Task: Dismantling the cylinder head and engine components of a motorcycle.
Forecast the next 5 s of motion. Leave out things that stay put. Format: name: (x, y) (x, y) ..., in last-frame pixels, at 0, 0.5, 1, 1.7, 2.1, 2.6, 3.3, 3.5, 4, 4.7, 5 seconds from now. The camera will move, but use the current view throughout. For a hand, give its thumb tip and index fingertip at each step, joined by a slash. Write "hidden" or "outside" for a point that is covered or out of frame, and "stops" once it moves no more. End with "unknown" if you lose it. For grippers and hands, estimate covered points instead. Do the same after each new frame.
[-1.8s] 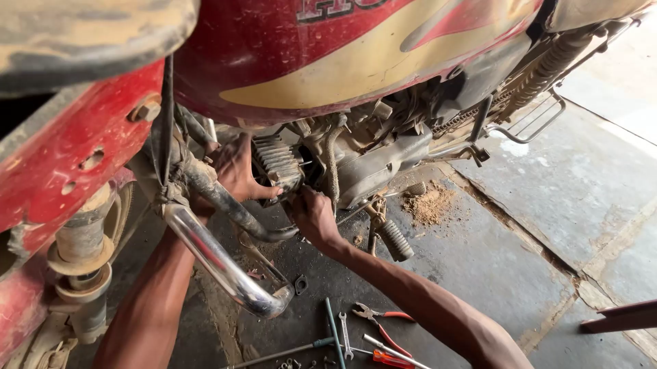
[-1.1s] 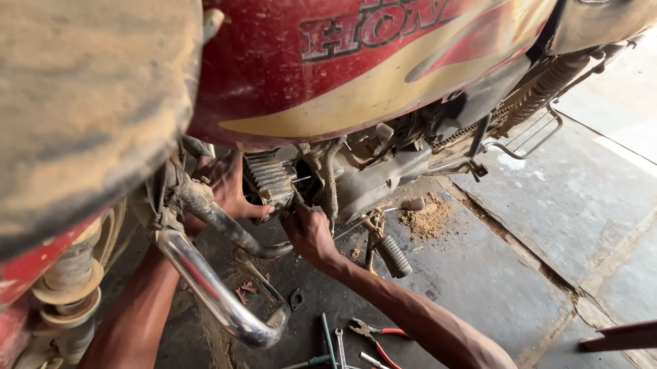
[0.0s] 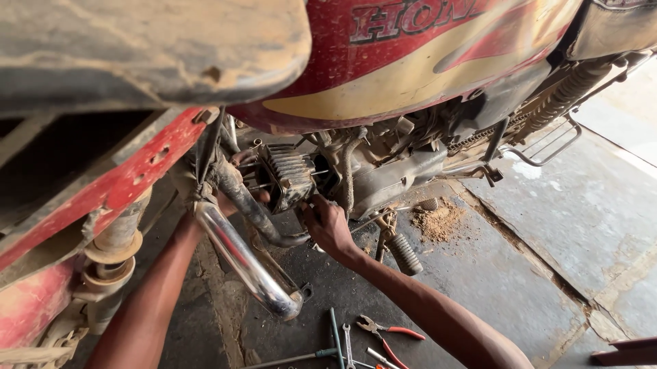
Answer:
finned cylinder block: (286, 175) (278, 175) (278, 173) (260, 182) (263, 180) (266, 179) (266, 177) (262, 180) (264, 178) (304, 174) hidden
left hand: (268, 229)/(239, 153) (264, 223)/(243, 165) (245, 241)/(233, 196) (244, 202)/(242, 167) (230, 177)/(237, 153) (236, 197)/(252, 175) (241, 214)/(256, 187) (257, 182)/(252, 160) (248, 186)/(246, 159) (228, 180)/(196, 157) (216, 184)/(183, 161)
right hand: (306, 205)/(305, 214) (296, 198)/(300, 209) (297, 200)/(295, 204) (284, 211)/(282, 224) (283, 208)/(286, 223) (284, 209)/(280, 215) (282, 208)/(279, 212) (282, 209)/(278, 211) (283, 208)/(282, 206) (299, 227)/(302, 213) (308, 224)/(309, 215)

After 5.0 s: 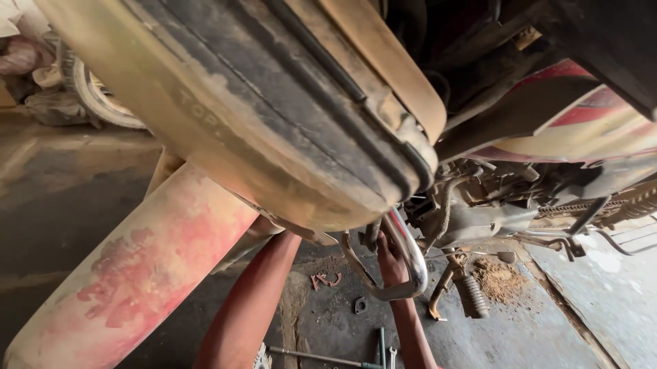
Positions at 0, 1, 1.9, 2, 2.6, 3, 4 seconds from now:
left hand: (311, 176)/(292, 149) (273, 207)/(262, 184) (278, 215)/(277, 195) (278, 216)/(278, 196) (303, 206)/(307, 189) (334, 187)/(339, 173) (315, 204)/(301, 198)
right hand: (381, 236)/(381, 229) (380, 234)/(383, 224) (374, 235)/(374, 227) (374, 236)/(375, 228) (377, 229)/(374, 232) (376, 230)/(371, 232) (368, 232)/(366, 245)

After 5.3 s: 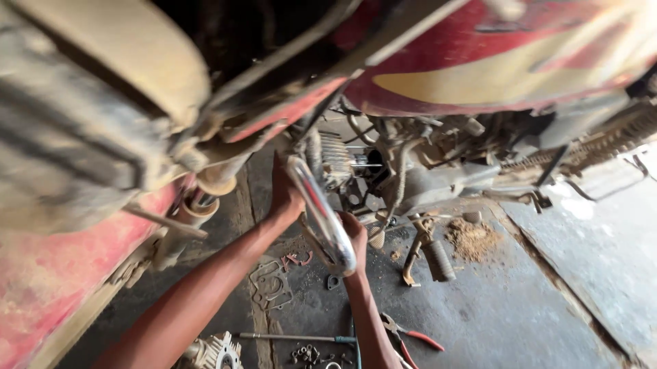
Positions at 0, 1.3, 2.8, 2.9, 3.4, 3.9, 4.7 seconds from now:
left hand: (306, 163)/(297, 150) (301, 188)/(322, 152) (293, 135)/(287, 122) (302, 140)/(295, 115) (312, 138)/(322, 122) (312, 127)/(313, 118) (301, 140)/(314, 129)
right hand: (329, 223)/(334, 212) (342, 195)/(339, 194) (342, 196)/(344, 192) (343, 195)/(342, 190) (336, 195)/(328, 195) (339, 196)/(335, 194) (341, 196)/(337, 190)

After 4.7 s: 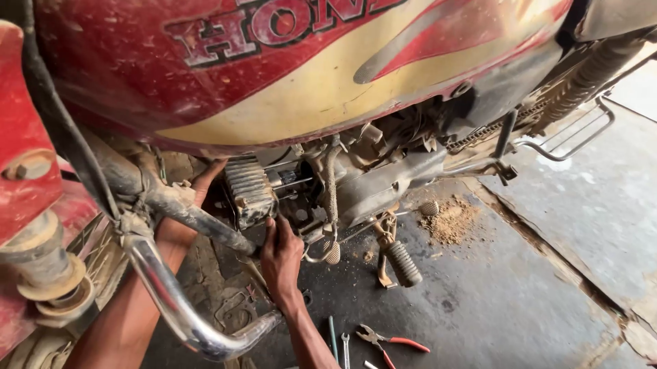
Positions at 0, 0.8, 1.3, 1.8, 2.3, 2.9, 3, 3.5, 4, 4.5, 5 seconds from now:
finned cylinder block: (248, 191) (211, 192) (228, 188) (205, 199) (193, 215) (194, 213) (188, 227) (209, 292) (236, 341) (235, 343) (244, 349)
left hand: (207, 175)/(222, 158) (174, 178)/(188, 169) (158, 188)/(168, 186) (164, 194)/(169, 198) (155, 211)/(175, 210) (150, 216)/(176, 208) (150, 218)/(185, 211) (192, 273)/(199, 276) (243, 350)/(231, 312) (244, 362)/(227, 306) outside/(251, 323)
right hand: (271, 221)/(270, 215) (254, 225)/(247, 230) (260, 223)/(254, 232) (256, 222)/(250, 226) (256, 222)/(251, 230) (257, 220)/(250, 225) (255, 222)/(248, 228) (257, 222)/(253, 234) stops

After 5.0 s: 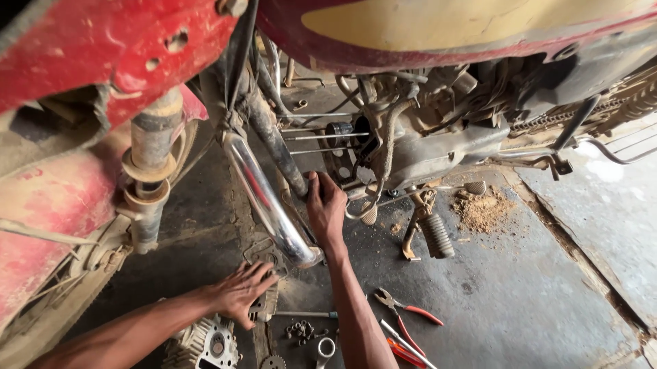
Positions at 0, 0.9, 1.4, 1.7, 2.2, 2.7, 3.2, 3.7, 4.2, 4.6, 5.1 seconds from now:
finned cylinder block: (260, 296) (268, 334) (266, 334) (261, 332) (249, 319) stops
cylinder head with intake pipe: (205, 345) (205, 345) (205, 345) (205, 345) (191, 347) (186, 356) outside outside outside outside outside
left hand: (253, 328)/(272, 273) outside/(290, 311) outside/(291, 303) (251, 368)/(287, 291) (219, 338)/(209, 311) (200, 335)/(174, 338) outside/(157, 367) outside/(200, 337) outside/(197, 337) outside/(174, 331) (145, 362)/(166, 318)
right hand: (313, 174)/(304, 180) (315, 175)/(309, 190) (313, 178)/(308, 191) (315, 178)/(309, 190) (320, 185)/(312, 183) (319, 184)/(312, 182) (318, 183)/(312, 179) (321, 200)/(327, 181) (329, 197)/(332, 182) (324, 195)/(327, 179) (325, 202)/(326, 182)

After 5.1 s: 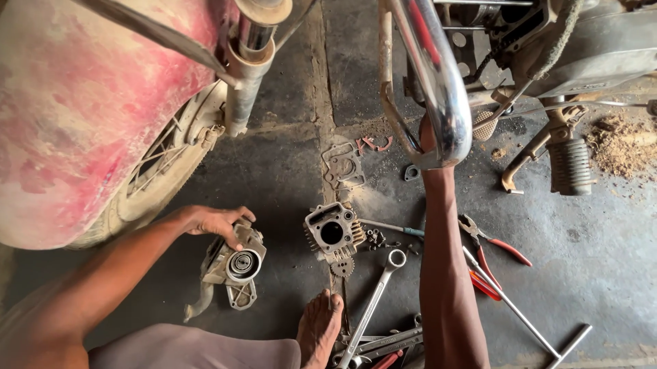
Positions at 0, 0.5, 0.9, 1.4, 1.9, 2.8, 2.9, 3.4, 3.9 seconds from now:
cylinder head with intake pipe: (234, 259) (230, 254) (221, 244) (221, 252) (240, 269) (245, 262) stops
left hand: (236, 253)/(253, 222) (234, 244)/(241, 210) (243, 227)/(233, 199) (240, 229)/(223, 220) (278, 247)/(270, 223) (266, 272)/(268, 237) (267, 267)/(266, 235) (268, 249)/(260, 233) (267, 229)/(264, 227)
right hand: (435, 126)/(442, 102) (432, 134)/(442, 109) (422, 196)/(433, 174) (429, 135)/(444, 109) (417, 124)/(446, 107) (424, 132)/(448, 103) (425, 132)/(449, 105) (424, 133)/(452, 103) (413, 140)/(451, 107)

